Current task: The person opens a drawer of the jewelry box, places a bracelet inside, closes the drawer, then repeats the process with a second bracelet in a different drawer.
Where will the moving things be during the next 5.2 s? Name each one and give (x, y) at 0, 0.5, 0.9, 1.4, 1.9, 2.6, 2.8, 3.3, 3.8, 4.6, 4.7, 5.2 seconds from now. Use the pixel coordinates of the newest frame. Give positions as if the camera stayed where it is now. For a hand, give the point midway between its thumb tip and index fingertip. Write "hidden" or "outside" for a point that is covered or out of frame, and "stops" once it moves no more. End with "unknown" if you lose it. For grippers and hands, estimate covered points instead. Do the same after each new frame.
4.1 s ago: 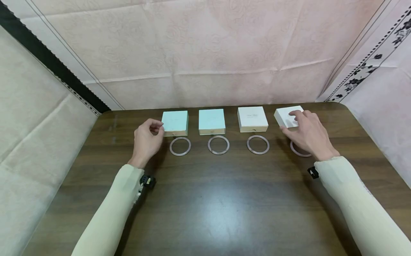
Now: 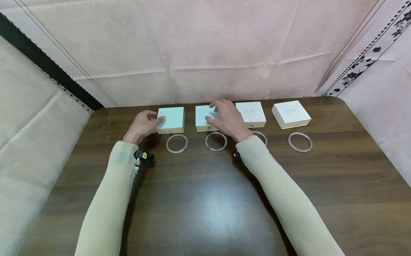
right hand: (207, 113) (200, 113) (193, 114) (188, 114) (184, 116) (177, 121) (175, 124) (172, 131) stops

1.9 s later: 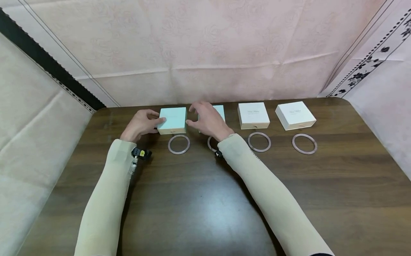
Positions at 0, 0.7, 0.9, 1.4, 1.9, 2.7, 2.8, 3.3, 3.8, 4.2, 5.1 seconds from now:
right hand: (186, 117) (179, 122) (177, 124) (174, 131) (172, 134) stops

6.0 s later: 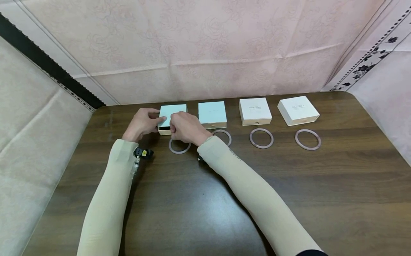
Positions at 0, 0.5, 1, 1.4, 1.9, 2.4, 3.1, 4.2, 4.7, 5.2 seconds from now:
pale lilac bangle bracelet: (180, 144) (180, 145) (180, 145) (180, 146) (180, 147) (180, 148) (180, 149) (180, 152) stops
right hand: (173, 135) (173, 135) (172, 137) (172, 137) (173, 138) (173, 139) (173, 140) (173, 142) stops

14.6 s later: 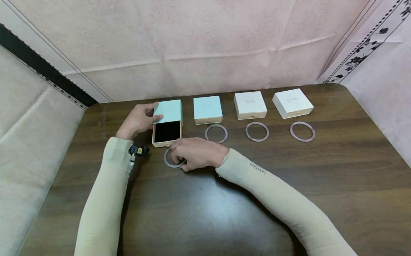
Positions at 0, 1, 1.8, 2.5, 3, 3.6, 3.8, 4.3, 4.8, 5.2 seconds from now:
pale lilac bangle bracelet: (175, 157) (177, 158) (174, 157) (173, 156) (171, 154) (169, 150) (169, 148) (167, 145) (168, 143) (168, 141)
right hand: (183, 165) (185, 166) (183, 167) (181, 164) (181, 162) (179, 159) (178, 157) (175, 154) (175, 151) (174, 149)

